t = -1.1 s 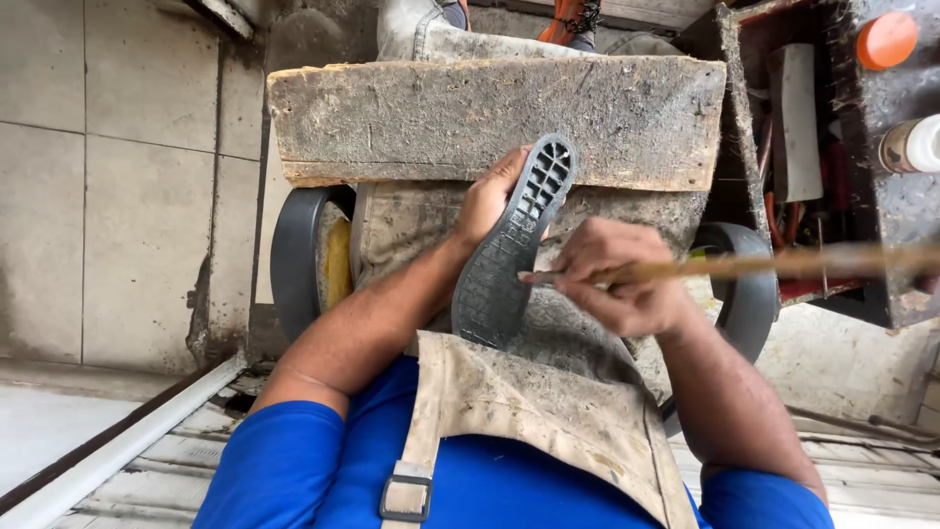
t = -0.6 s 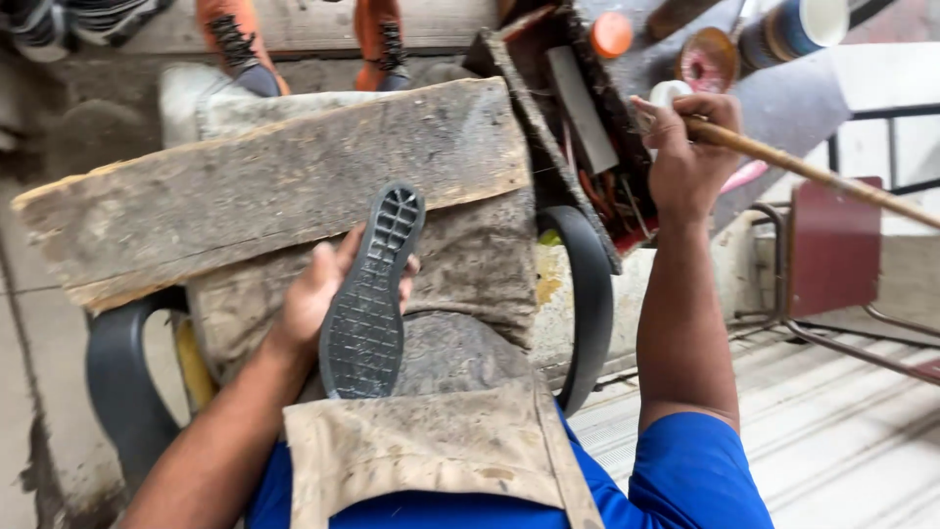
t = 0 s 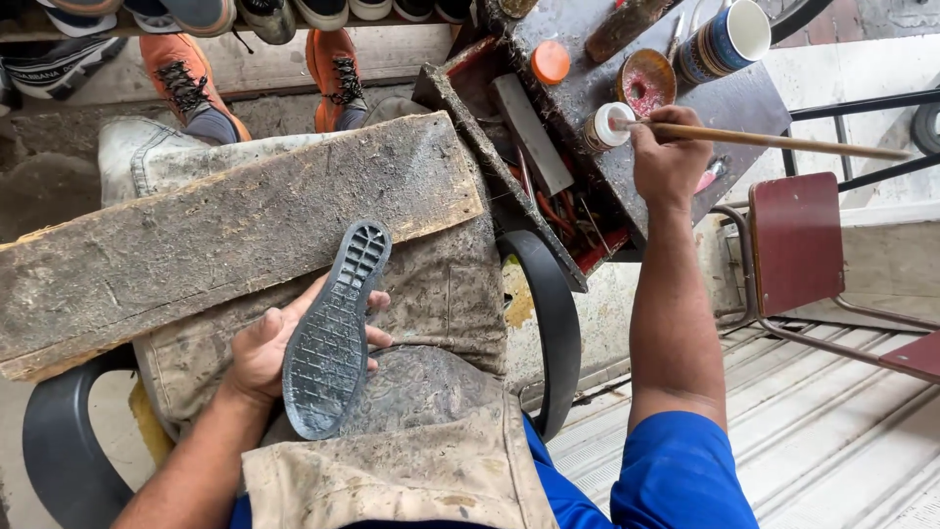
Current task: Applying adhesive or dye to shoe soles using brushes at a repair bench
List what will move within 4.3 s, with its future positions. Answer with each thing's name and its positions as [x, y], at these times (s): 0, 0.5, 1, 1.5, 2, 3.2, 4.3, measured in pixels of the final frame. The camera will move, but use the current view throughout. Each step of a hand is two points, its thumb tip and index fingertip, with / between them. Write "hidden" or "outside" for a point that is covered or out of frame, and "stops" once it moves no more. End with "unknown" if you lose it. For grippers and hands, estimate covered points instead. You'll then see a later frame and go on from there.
black rubber shoe sole: [338, 329] [321, 318] [315, 313] stops
long wooden-handled brush: [761, 140] [756, 166] [511, 246] [507, 251] [520, 238] [522, 247] [522, 183]
left hand: [266, 320]/[360, 271] [240, 315]/[333, 264] [247, 316]/[338, 272] stops
right hand: [641, 123]/[656, 115] [681, 116]/[687, 132] [398, 280]/[416, 257] [362, 264]/[373, 252] [372, 232]/[387, 227] [370, 226]/[385, 226] [400, 211]/[416, 204]

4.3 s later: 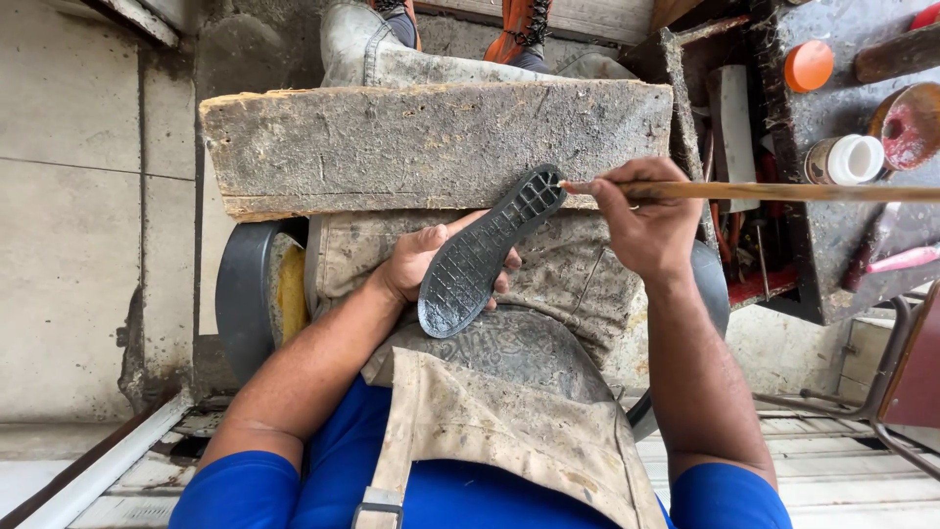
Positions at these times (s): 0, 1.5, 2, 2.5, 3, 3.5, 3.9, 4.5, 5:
black rubber shoe sole: [488, 247] [483, 245] [481, 249] [481, 248] [488, 247] [495, 248] [507, 251] stops
long wooden-handled brush: [756, 191] [636, 357] [682, 297] [709, 234] [749, 208] [846, 242] outside outside outside
left hand: [441, 231]/[514, 219] [432, 218]/[505, 220] [424, 215]/[498, 221] [427, 216]/[510, 219] [435, 220]/[514, 218] [445, 221]/[517, 217] [458, 232]/[527, 227] [453, 230]/[530, 226] [451, 228]/[528, 225]
right hand: [598, 176]/[620, 174] [501, 250]/[510, 256] [496, 231]/[512, 229] [547, 197]/[565, 193] [595, 159]/[615, 162] [639, 166]/[660, 173] outside [887, 170]/[909, 157] [918, 172]/outside

